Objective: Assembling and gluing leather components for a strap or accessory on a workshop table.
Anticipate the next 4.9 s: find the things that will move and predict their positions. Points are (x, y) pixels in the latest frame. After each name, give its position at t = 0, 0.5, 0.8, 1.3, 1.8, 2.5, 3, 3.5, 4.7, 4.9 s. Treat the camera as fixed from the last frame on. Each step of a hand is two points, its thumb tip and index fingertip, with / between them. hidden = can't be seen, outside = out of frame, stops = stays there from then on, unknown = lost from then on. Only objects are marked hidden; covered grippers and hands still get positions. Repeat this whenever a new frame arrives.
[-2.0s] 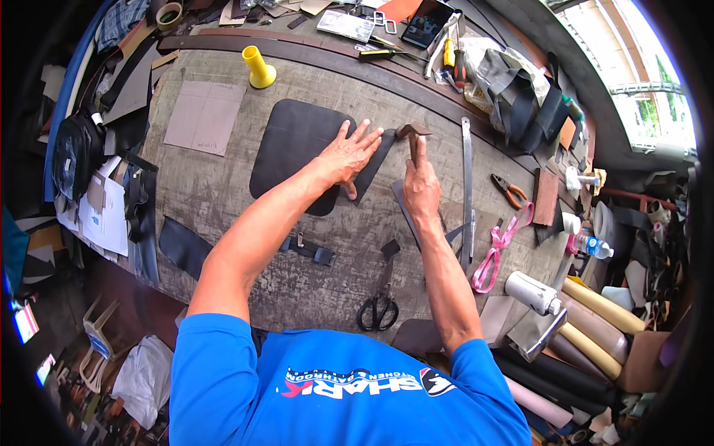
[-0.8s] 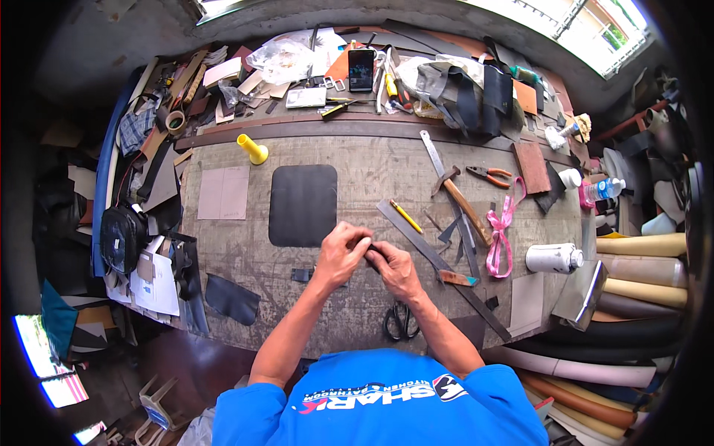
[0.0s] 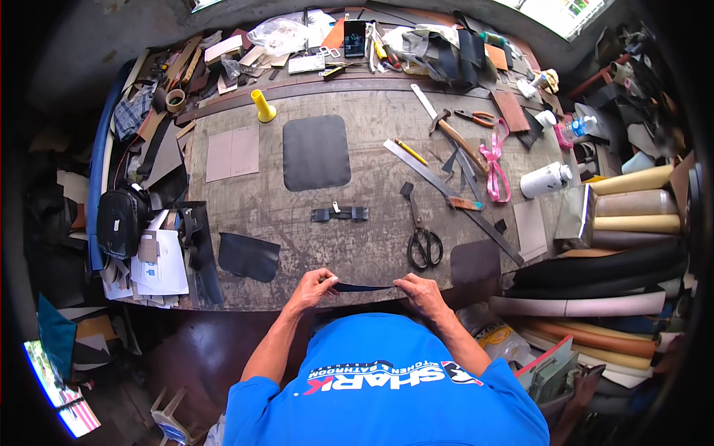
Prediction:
narrow dark leather strip: (364, 288) (375, 285) (373, 285) (383, 287) (389, 281) (369, 288) (368, 284) (369, 284) (360, 287) (356, 286)
left hand: (337, 276)/(337, 280) (348, 288)/(349, 282) (347, 286)/(345, 276) (355, 291)/(357, 287) (364, 278)/(363, 278) (347, 286)/(343, 285) (346, 281)/(342, 280) (346, 281)/(343, 281) (340, 284)/(338, 284) (338, 283)/(335, 283)
right hand: (406, 290)/(398, 283) (413, 287)/(413, 274) (414, 288)/(420, 281) (413, 287)/(418, 286) (482, 310)/(481, 311) (556, 239)/(561, 244) (556, 235)/(563, 243) (556, 237)/(561, 243) (560, 257)/(563, 257) (551, 249)/(554, 250)

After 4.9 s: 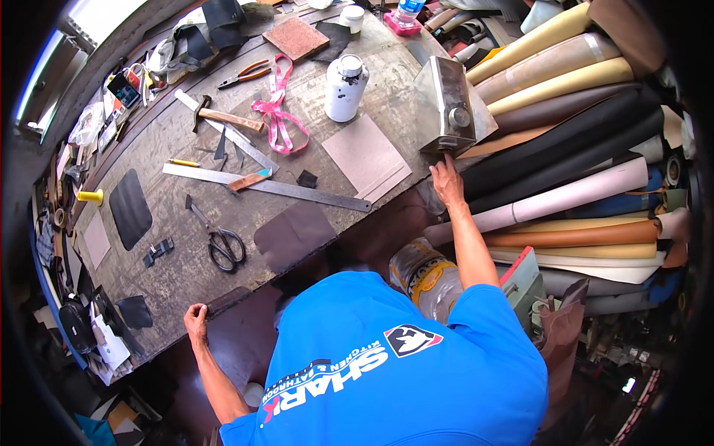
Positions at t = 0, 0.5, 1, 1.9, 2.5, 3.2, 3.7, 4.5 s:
narrow dark leather strip: (225, 300) (234, 298) (236, 298) (239, 292) (242, 289) (244, 287) (228, 299) (233, 303)
left hand: (205, 305)/(206, 306) (211, 304)/(212, 304) (213, 307)/(213, 307) (220, 300)/(220, 299) (220, 298)/(218, 296) (223, 296)/(220, 295) (207, 310)/(208, 310) (210, 312)/(208, 310)
right hand: (433, 166)/(439, 165) (435, 158)/(445, 159) (419, 187)/(425, 189) (257, 303)/(259, 293) (267, 303)/(263, 294) (259, 320)/(254, 309) (430, 193)/(438, 189) (437, 169)/(445, 168)

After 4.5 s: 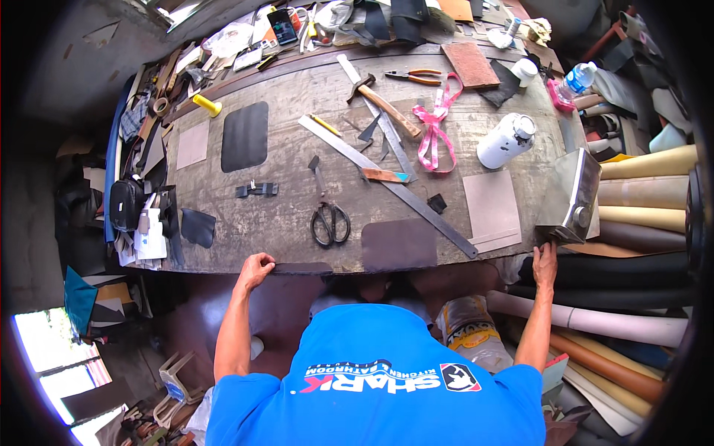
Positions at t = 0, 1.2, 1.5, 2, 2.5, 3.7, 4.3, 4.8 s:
narrow dark leather strip: (300, 269) (310, 265) (310, 265) (312, 264) (312, 263) (315, 263) (228, 217) (212, 188)
left hand: (274, 265)/(273, 262) (287, 262)/(288, 257) (289, 261)/(289, 256) (292, 260)/(291, 256) (291, 261)/(290, 256) (292, 261)/(294, 256) (219, 216)/(218, 212) (202, 188)/(203, 188)
right hand: (537, 248)/(543, 250) (325, 284)/(330, 277) (303, 286)/(302, 282) (285, 290)/(285, 281) (295, 289)/(302, 279) (330, 293)/(329, 282) (376, 281)/(381, 277) (382, 271)/(388, 268)

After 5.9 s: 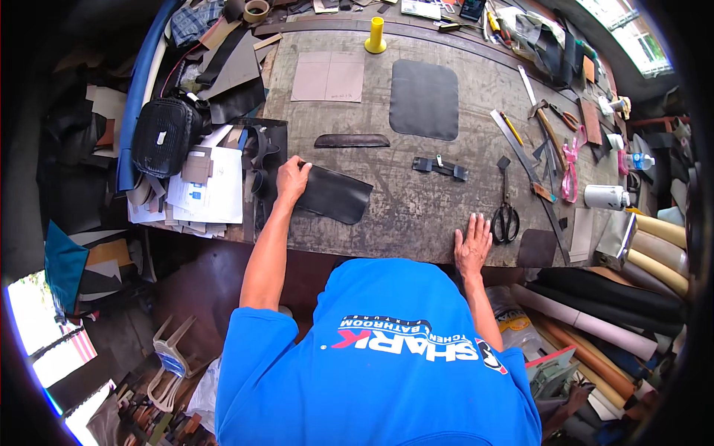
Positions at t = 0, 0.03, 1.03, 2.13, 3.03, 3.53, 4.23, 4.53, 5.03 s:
small black leather panel: (334, 194) (333, 195) (329, 192) (315, 173) (301, 194) (337, 191) stops
left hand: (312, 163)/(303, 164) (312, 163)/(303, 164) (309, 160)/(297, 161) (306, 150)/(307, 147) (272, 192)/(276, 188) (316, 197)/(310, 180) (444, 194)/(455, 179) stops
right hand: (460, 234)/(475, 217) (460, 232)/(476, 214) (448, 218)/(468, 201) (451, 246)/(457, 232) (456, 203)/(463, 194) (453, 181)/(468, 168) (461, 184)/(466, 185) (465, 185)/(468, 191) (464, 186)/(468, 192)

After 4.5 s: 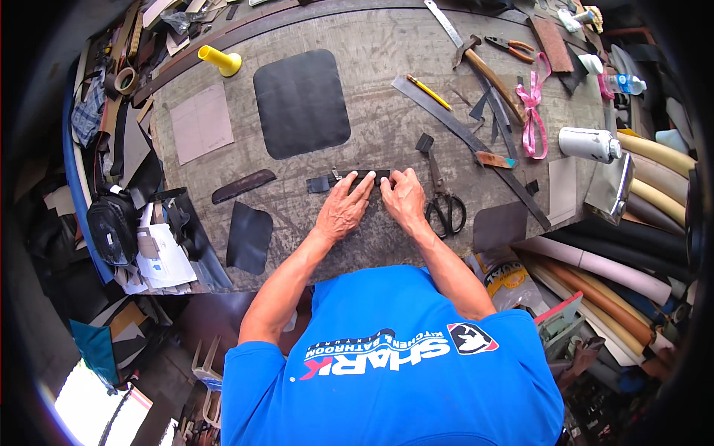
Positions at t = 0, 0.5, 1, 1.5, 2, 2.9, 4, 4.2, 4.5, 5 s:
left hand: (366, 202)/(372, 182) (364, 203)/(373, 180) (365, 208)/(373, 181) (348, 195)/(351, 178) (329, 182)/(328, 169) (345, 179)/(346, 166) (340, 162)/(342, 158) (317, 165)/(317, 164) (319, 171)/(305, 161) (359, 196)/(365, 178)
right hand: (386, 179)/(393, 184) (384, 181)/(392, 186) (389, 180)/(397, 175) (389, 191)/(382, 178) (380, 180)/(379, 172) (372, 192)/(376, 171) (362, 203)/(363, 183) (372, 187)/(370, 178) (367, 186)/(366, 169) (375, 182)/(382, 161)

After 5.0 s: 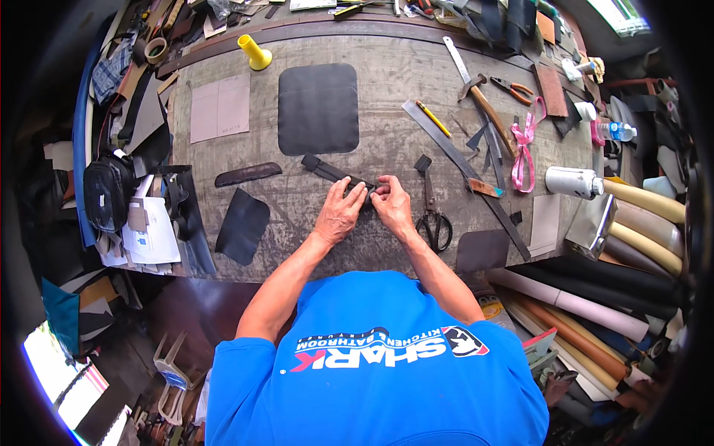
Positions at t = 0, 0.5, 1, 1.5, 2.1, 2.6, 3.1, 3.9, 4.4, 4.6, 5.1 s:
left hand: (356, 205)/(364, 188) (362, 206)/(365, 184) (365, 202)/(361, 179) (369, 214)/(372, 189) (369, 216)/(371, 187) (365, 219)/(366, 191) (360, 217)/(364, 191) (358, 214)/(356, 187) (357, 210)/(364, 187) (324, 170)/(318, 154) (312, 168)/(306, 166)
right hand: (372, 194)/(382, 176) (384, 194)/(392, 185) (382, 192)/(390, 184) (393, 199)/(382, 188) (393, 201)/(378, 184) (388, 207)/(376, 186) (383, 208)/(373, 182) (392, 201)/(386, 189) (379, 205)/(374, 184) (371, 193)/(374, 182) (372, 195)/(377, 190)

